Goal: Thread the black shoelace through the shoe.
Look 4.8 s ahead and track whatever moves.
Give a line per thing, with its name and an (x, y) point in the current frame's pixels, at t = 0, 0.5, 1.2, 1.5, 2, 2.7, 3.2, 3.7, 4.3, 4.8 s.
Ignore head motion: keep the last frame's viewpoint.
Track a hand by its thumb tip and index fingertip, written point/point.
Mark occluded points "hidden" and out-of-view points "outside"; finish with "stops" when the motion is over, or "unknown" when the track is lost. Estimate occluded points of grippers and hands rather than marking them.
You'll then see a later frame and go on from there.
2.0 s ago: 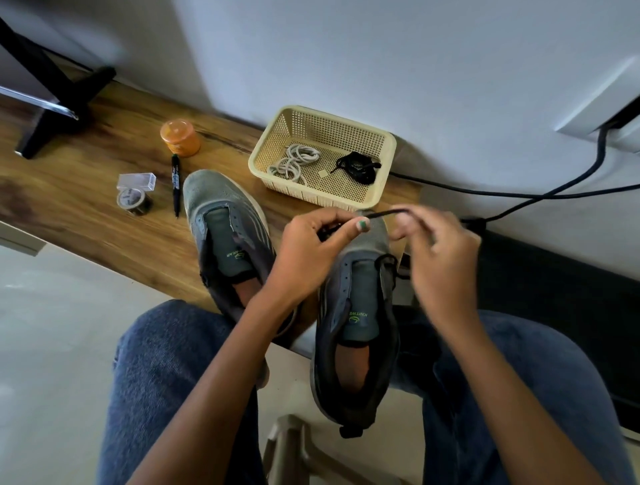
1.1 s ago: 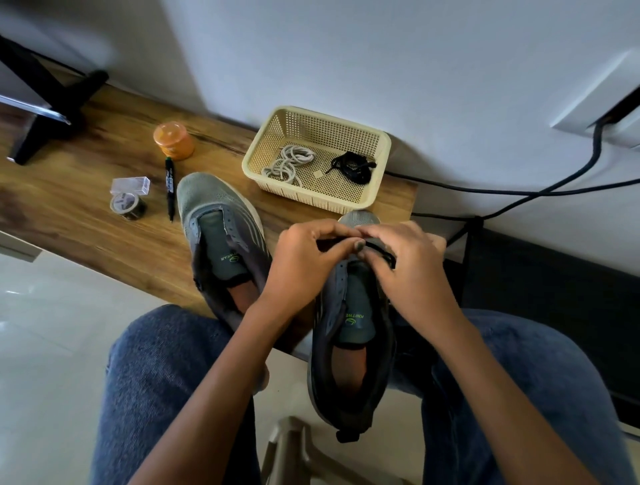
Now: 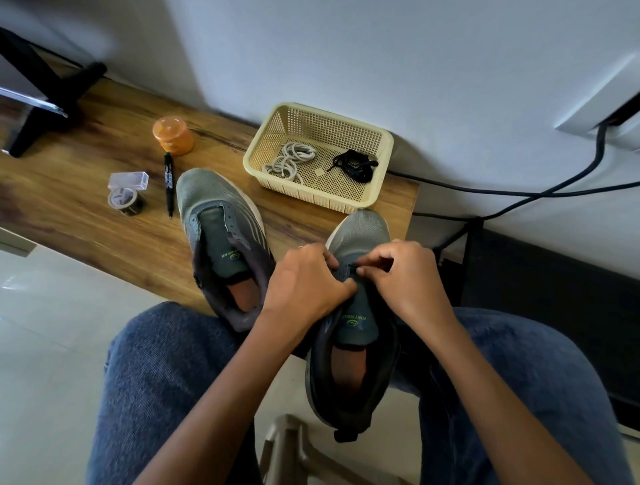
black shoelace: (356, 268) (355, 271) (355, 272) (353, 269) (354, 268) (331, 245) (341, 257) (329, 242) (359, 267) (331, 250)
left hand: (354, 277)/(335, 265) (348, 273)/(340, 270) (352, 274)/(346, 268) (352, 269)/(348, 272) (347, 256)/(345, 257) (280, 202)/(284, 198) (340, 246)/(343, 230) (272, 196)/(271, 195) (334, 244)/(328, 246) (308, 216)/(304, 203)
right hand: (359, 266)/(356, 260) (361, 271)/(359, 274) (356, 268)/(358, 272) (357, 270)/(358, 267) (358, 272)/(361, 267) (349, 266)/(364, 245) (352, 268)/(366, 246) (352, 269)/(364, 248) (349, 268)/(359, 240) (350, 268)/(364, 238)

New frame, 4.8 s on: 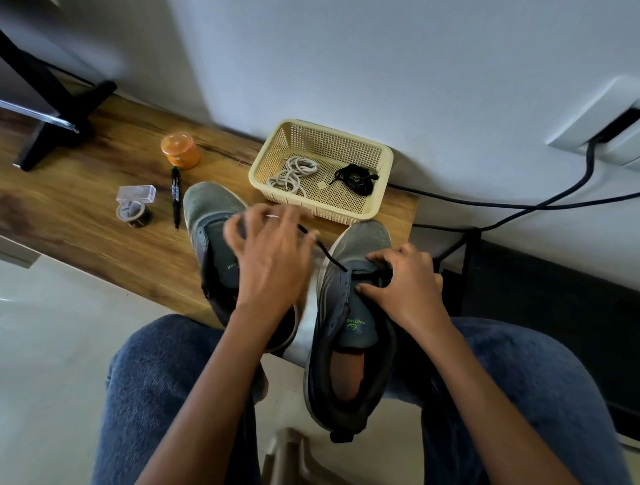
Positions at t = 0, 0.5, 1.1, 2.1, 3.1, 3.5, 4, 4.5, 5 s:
black shoelace: (335, 261) (334, 258) (357, 251) (368, 263) (363, 268) (365, 272) stops
left hand: (313, 228)/(309, 215) (298, 226)/(301, 229) (349, 263)/(339, 244) (346, 255)/(344, 255) (295, 231)/(294, 231) (357, 258)/(340, 248) (368, 274)/(344, 252) (361, 272)/(346, 251) (338, 253)/(323, 256)
right hand: (354, 279)/(367, 249) (354, 280)/(366, 250) (355, 279)/(368, 249) (388, 279)/(380, 274) (405, 270)/(408, 269) (387, 271)/(387, 276) (389, 265)/(390, 278) (392, 272)/(392, 284) (390, 265)/(398, 283)

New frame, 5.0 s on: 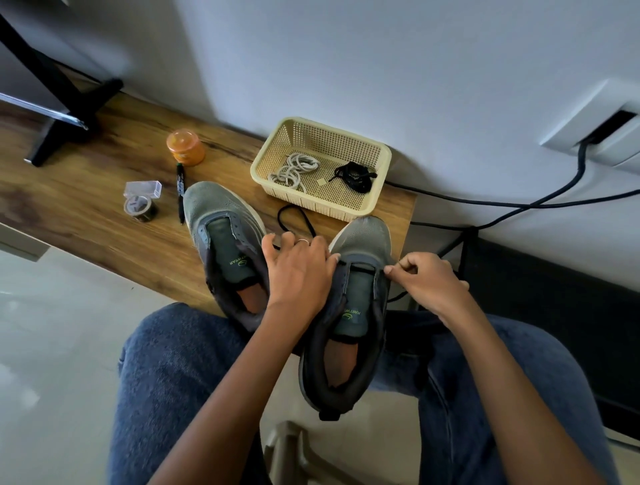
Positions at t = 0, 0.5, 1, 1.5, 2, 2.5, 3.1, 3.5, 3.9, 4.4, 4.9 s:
black shoelace: (362, 267) (371, 276) (426, 377) hidden hidden hidden (474, 219) (496, 222) (557, 238) hidden hidden
grey sneaker with green tongue: (348, 316) (376, 349) stops
left hand: (336, 247)/(322, 250) (300, 148)/(295, 194) unknown
right hand: (387, 259)/(395, 277) (479, 195)/(472, 227) unknown

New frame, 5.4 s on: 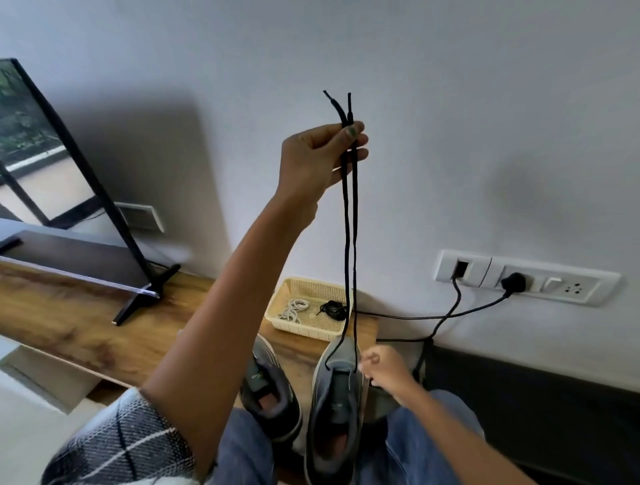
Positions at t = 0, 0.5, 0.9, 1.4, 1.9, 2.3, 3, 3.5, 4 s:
black shoelace: (354, 290) (351, 287) (342, 289) (347, 285) (348, 274) stops
left hand: (355, 130)/(360, 131) (334, 128)/(341, 127) (329, 129)/(336, 127) (332, 128)/(338, 129) (343, 103)/(350, 103) (336, 85)/(346, 85) (342, 76)/(358, 77) (346, 64)/(360, 70) (340, 58)/(359, 58)
right hand: (361, 367)/(358, 363) (361, 362)/(363, 371) (370, 359)/(370, 354) (366, 353)/(364, 344) (350, 123)/(344, 124) (342, 96)/(342, 93) (352, 70)/(362, 72) (357, 62)/(355, 57) (363, 100)/(359, 91)

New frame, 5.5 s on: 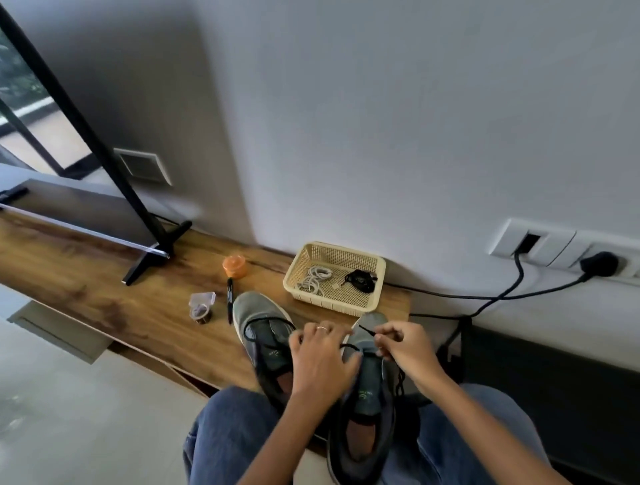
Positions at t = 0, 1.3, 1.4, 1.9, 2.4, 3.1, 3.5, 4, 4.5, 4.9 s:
grey sneaker with green tongue: (364, 400) (359, 365) stops
left hand: (363, 351)/(351, 334) (347, 353)/(352, 349) (346, 353)/(351, 348) (352, 352)/(354, 348) (350, 345)/(354, 348) (347, 345)/(350, 348) (358, 346)/(358, 343) (323, 327)/(327, 330) (296, 312)/(288, 297) (359, 343)/(357, 349)
right hand: (378, 337)/(373, 336) (368, 346)/(369, 351) (366, 346)/(368, 351) (359, 347)/(365, 354) (361, 348)/(362, 351) (365, 362)/(377, 344) (369, 362)/(377, 347) (369, 362)/(377, 347) (368, 364)/(376, 348) (400, 353)/(394, 352)

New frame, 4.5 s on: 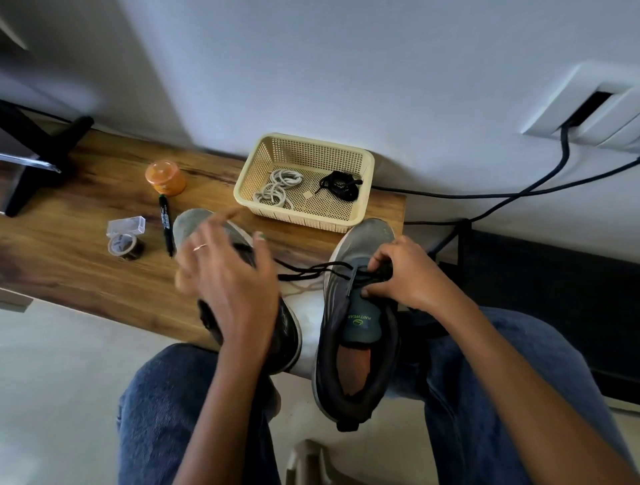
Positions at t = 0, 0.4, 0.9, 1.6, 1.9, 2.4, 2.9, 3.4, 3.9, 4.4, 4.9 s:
black shoelace: (338, 267) (359, 273) (362, 272) (356, 273) (358, 273) (348, 269) (359, 274) (354, 273) (353, 275) (338, 269) (336, 270)
left hand: (252, 235)/(237, 213) (346, 268)/(342, 274) (334, 261)/(334, 263) (343, 272)/(338, 271) (340, 269)/(337, 273) (253, 263)/(248, 277) (340, 267)/(339, 267) (332, 262)/(330, 264) (329, 266)/(328, 274) (287, 275)/(282, 282) (268, 285)/(264, 290)
right hand: (358, 291)/(367, 270) (399, 273)/(392, 273) (359, 288)/(391, 296) (367, 281)/(392, 290) (411, 276)/(366, 244) (419, 273)/(374, 242) (412, 277)/(371, 241) (415, 278)/(374, 241) (410, 277)/(369, 244) (417, 279)/(369, 246) (418, 279)/(369, 245)

